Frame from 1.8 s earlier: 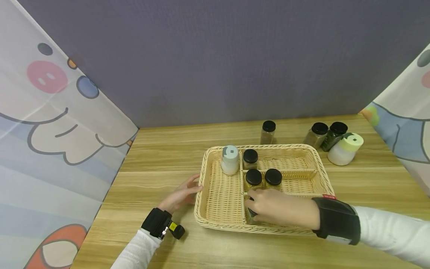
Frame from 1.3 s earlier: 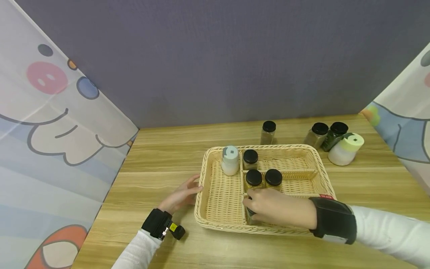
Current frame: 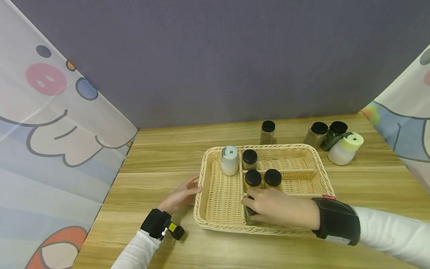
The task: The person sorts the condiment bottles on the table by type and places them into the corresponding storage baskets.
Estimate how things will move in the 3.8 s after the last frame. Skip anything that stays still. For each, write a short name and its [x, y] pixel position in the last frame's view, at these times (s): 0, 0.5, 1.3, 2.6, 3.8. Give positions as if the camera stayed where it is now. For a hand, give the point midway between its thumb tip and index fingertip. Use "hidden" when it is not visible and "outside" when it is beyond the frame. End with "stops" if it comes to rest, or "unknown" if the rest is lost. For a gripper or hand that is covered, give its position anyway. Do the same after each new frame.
right hand: [249, 217] [248, 216] [249, 211] [289, 157] [311, 128]

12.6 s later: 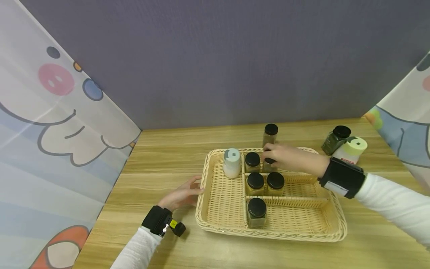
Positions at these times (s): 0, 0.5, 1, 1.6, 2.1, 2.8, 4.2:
right hand: [269, 167] [268, 169] [268, 170] [268, 171] [268, 171] [269, 164] [300, 149]

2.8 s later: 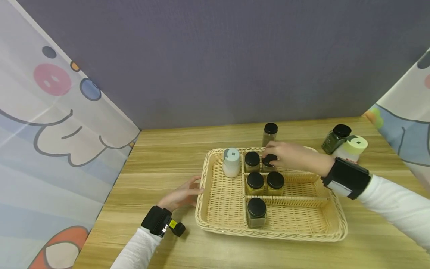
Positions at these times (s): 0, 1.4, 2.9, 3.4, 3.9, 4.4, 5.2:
right hand: [269, 163] [300, 148] [346, 146] [351, 144] [352, 145] [351, 147] [350, 148]

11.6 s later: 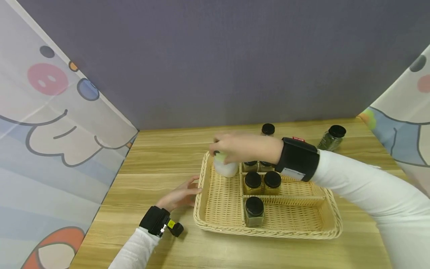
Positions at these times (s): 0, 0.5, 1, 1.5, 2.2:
white bottle with yellow-green cap: [226, 164] [221, 172] [221, 178] [223, 184] [225, 187]
right hand: [218, 163] [214, 173] [215, 179] [216, 185] [220, 189]

